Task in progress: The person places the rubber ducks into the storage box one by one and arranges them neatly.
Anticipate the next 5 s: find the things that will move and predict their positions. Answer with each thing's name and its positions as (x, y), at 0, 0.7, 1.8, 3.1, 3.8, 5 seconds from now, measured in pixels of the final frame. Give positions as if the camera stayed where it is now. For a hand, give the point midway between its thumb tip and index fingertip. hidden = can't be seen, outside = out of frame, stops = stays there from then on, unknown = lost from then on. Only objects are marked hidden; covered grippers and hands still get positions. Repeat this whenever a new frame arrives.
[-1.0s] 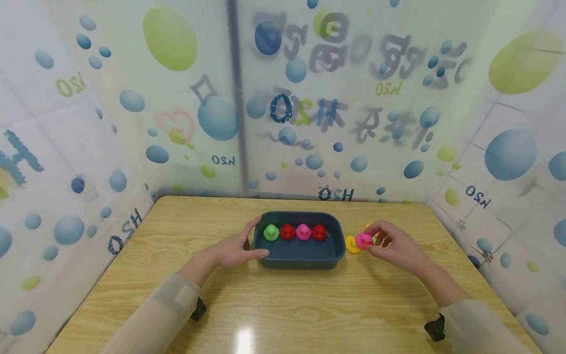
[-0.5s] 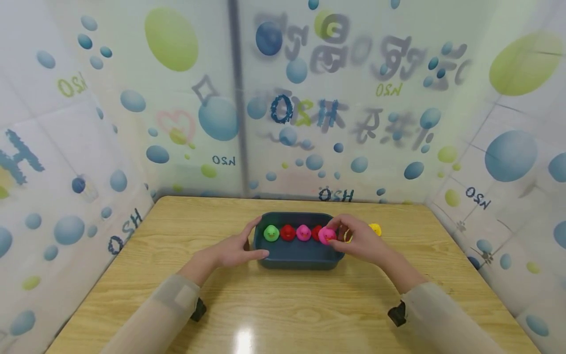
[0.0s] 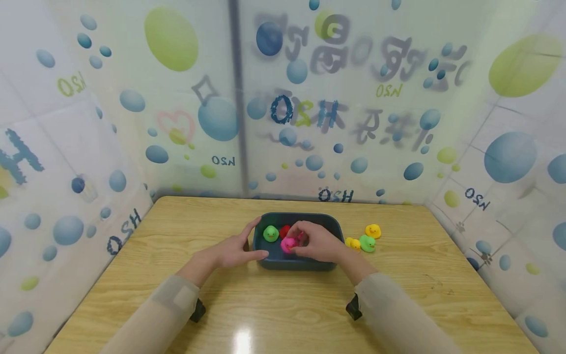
pink rubber duck: (288, 245) (272, 250) stops
green rubber duck: (367, 243) (367, 243) (367, 243) (367, 243) (368, 243) (372, 258)
right hand: (286, 246) (268, 249) (267, 247) (356, 243) (367, 245) (369, 262)

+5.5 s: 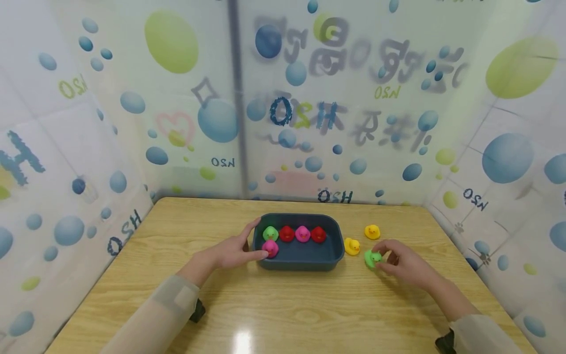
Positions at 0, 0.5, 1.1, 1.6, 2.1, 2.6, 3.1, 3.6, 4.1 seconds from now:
green rubber duck: (372, 259) (359, 248) (331, 247) (308, 246) (293, 244) (291, 250) stops
right hand: (369, 259) (357, 250) (327, 249) (304, 247) (287, 245) stops

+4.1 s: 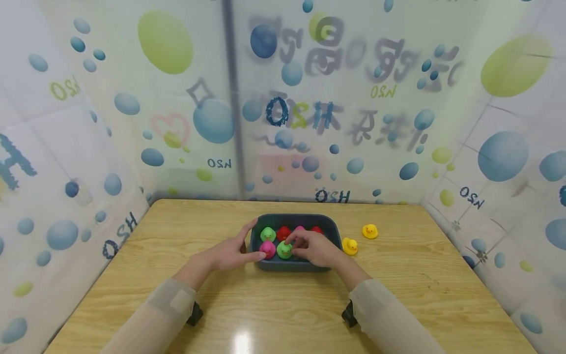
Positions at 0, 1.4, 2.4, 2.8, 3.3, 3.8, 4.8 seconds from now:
yellow rubber duck: (370, 231) hidden (369, 230) (369, 232) (369, 236) (373, 237) (337, 232)
right hand: (284, 249) (332, 225) (365, 231) (367, 235) (366, 238) (370, 238) (334, 232)

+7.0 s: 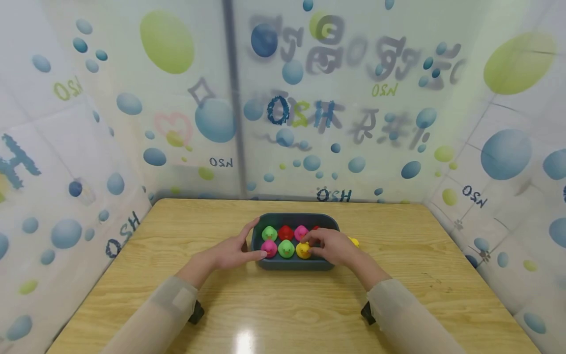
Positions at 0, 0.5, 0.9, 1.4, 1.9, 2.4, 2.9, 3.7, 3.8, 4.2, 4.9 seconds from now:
yellow rubber duck: (355, 242) (355, 242) (355, 242) (355, 242) (355, 242) (352, 246) (354, 246) (357, 238) (356, 237) (350, 232) (332, 234)
right hand: (301, 249) (301, 248) (302, 246) (318, 231) (347, 232) (350, 247) (351, 249) (356, 239) (355, 238) (348, 233) (331, 234)

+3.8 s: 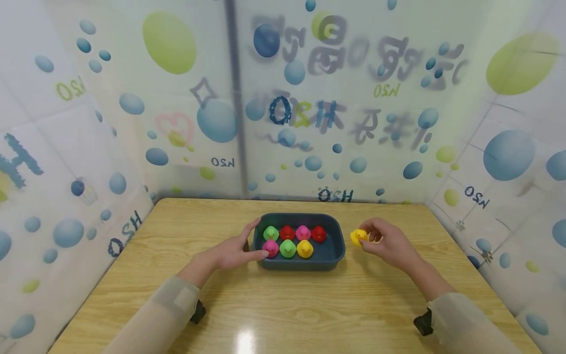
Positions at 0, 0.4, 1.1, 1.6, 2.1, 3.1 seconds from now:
yellow rubber duck: (358, 237) (352, 232) (335, 234) (325, 243) (324, 248) (322, 250)
right hand: (356, 238) (350, 233) (333, 234) (323, 244) (322, 248) (321, 249)

